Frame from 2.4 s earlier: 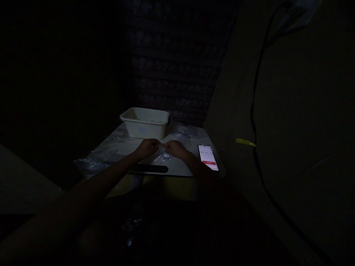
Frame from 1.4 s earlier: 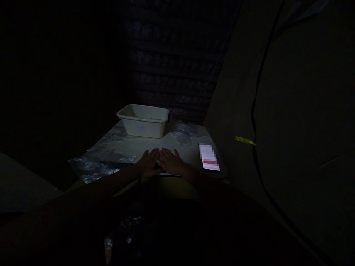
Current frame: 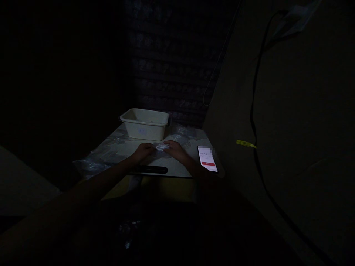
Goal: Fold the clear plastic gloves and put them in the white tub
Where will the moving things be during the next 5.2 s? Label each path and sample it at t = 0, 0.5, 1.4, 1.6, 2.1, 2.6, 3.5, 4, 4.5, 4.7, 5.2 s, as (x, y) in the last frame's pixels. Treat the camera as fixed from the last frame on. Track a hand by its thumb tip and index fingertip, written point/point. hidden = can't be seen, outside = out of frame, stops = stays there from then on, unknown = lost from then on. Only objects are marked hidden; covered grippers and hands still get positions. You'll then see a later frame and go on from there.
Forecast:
clear plastic glove: (161, 148) (162, 138) (165, 133) (159, 127) (150, 133) (152, 128) hidden hidden hidden hidden hidden
clear plastic glove: hidden hidden hidden hidden hidden (180, 138) (182, 138) (171, 137) (171, 136) (176, 137) (178, 142)
left hand: (156, 149)/(155, 151) (163, 147)/(162, 147) (140, 138)/(143, 137) (140, 143)/(143, 142) (140, 145)/(141, 145) (141, 137)/(144, 134) (151, 140)/(154, 128) (165, 134)/(165, 135) (161, 135)/(160, 136) (159, 134)/(160, 135) (155, 134)/(156, 135)
right hand: (164, 149)/(163, 144) (166, 140)/(167, 141) (169, 131)/(166, 131) (163, 124)/(160, 123) (156, 131)/(152, 130) (182, 124)/(178, 121) (184, 133)/(182, 135) (176, 127)/(180, 131) (180, 135)/(179, 128) (186, 133)/(184, 125) (196, 134)/(196, 130)

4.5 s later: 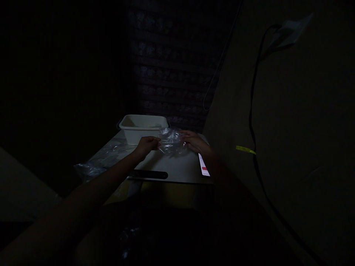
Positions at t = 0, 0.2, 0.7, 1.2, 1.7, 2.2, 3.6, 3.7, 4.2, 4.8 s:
clear plastic glove: (171, 141) (177, 142) (179, 147) (178, 143) (174, 147) (173, 145) (170, 149) (171, 149) (169, 148) (171, 145)
left hand: (161, 140)/(160, 141) (160, 139)/(161, 139) (155, 139)/(157, 139) (175, 159)/(167, 134) (160, 137)/(162, 139) (165, 145)/(167, 141) (158, 144)/(159, 147) (158, 143)/(158, 146) (153, 140)/(154, 140) (156, 142)/(155, 143)
right hand: (180, 140)/(179, 133) (186, 137)/(185, 130) (196, 139)/(196, 135) (183, 132)/(184, 126) (183, 135)/(181, 128) (182, 134)/(180, 136) (175, 140)/(174, 133) (179, 140)/(175, 133) (183, 131)/(180, 133) (186, 128)/(183, 131)

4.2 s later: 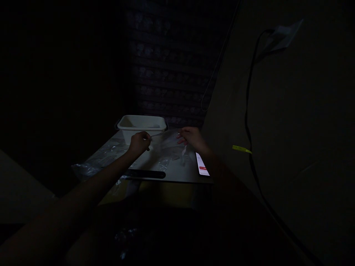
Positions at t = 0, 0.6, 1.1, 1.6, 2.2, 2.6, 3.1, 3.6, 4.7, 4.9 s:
clear plastic glove: (166, 149) (168, 145) (169, 144) (168, 141) (175, 134) (169, 161) (167, 162) (167, 165) (158, 164) (157, 163)
left hand: (151, 141)/(152, 141) (153, 143)/(153, 143) (153, 139)/(152, 137) (152, 141)/(152, 139) (157, 135)/(156, 135) (155, 165)/(154, 169) (146, 164)/(151, 163) (166, 170)/(164, 160) (151, 154)/(152, 155) (153, 152)/(153, 153)
right hand: (180, 132)/(177, 134) (182, 129)/(180, 132) (182, 128)/(181, 130) (183, 131)/(184, 135) (192, 133)/(190, 136) (185, 170)/(185, 171) (187, 172)/(181, 172) (170, 171)/(170, 162) (158, 175)/(157, 169) (157, 174)/(156, 169)

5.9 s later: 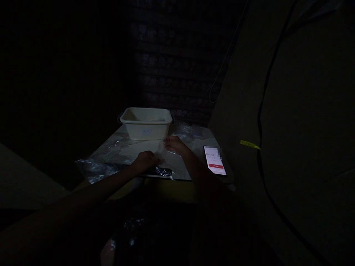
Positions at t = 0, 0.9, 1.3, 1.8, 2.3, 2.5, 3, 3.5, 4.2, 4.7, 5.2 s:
clear plastic glove: (166, 159) (170, 159) (171, 159) (173, 160) (173, 159) (173, 159) (173, 161) (172, 160) (172, 161) (172, 161) (179, 158)
left hand: (159, 160)/(155, 160) (155, 172)/(150, 174) (160, 168)/(156, 163) (162, 181)/(165, 166) (160, 179)/(165, 164) (159, 179)/(162, 164) (160, 181)/(162, 166) (164, 181)/(164, 166) (162, 181)/(163, 165) (162, 189)/(163, 169) (162, 182)/(171, 172)
right hand: (164, 144)/(164, 141) (171, 146)/(167, 147) (179, 147)/(172, 143) (177, 155)/(170, 149) (179, 154)/(175, 152) (178, 150)/(176, 151) (164, 158)/(163, 150) (173, 155)/(171, 149) (166, 159)/(163, 151) (165, 154)/(164, 147) (200, 147)/(201, 148)

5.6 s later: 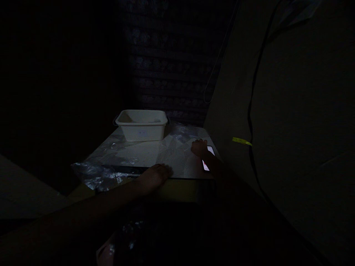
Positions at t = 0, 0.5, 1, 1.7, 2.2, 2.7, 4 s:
left hand: (166, 180)/(172, 176) (186, 171)/(187, 160) (171, 155)/(169, 154) (174, 164)/(174, 155) (175, 164)/(174, 154) (154, 183)/(168, 170) (161, 158)/(160, 162)
right hand: (193, 147)/(193, 148) (191, 144)/(189, 140) (180, 147)/(178, 142) (180, 146)/(176, 147) (183, 161)/(183, 153) (196, 186)/(190, 165) (184, 158)/(182, 159)

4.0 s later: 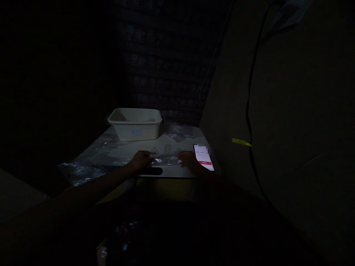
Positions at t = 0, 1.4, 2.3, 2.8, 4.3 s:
clear plastic glove: (166, 156) (166, 156) (170, 156) (165, 155) (170, 142)
left hand: (155, 157)/(154, 162) (158, 158)/(155, 162) (159, 156)/(161, 153) (163, 162)/(163, 153) (155, 141)/(156, 143)
right hand: (178, 157)/(177, 159) (178, 155)/(179, 161) (181, 155)/(183, 152) (163, 158)/(164, 150) (185, 137)/(173, 143)

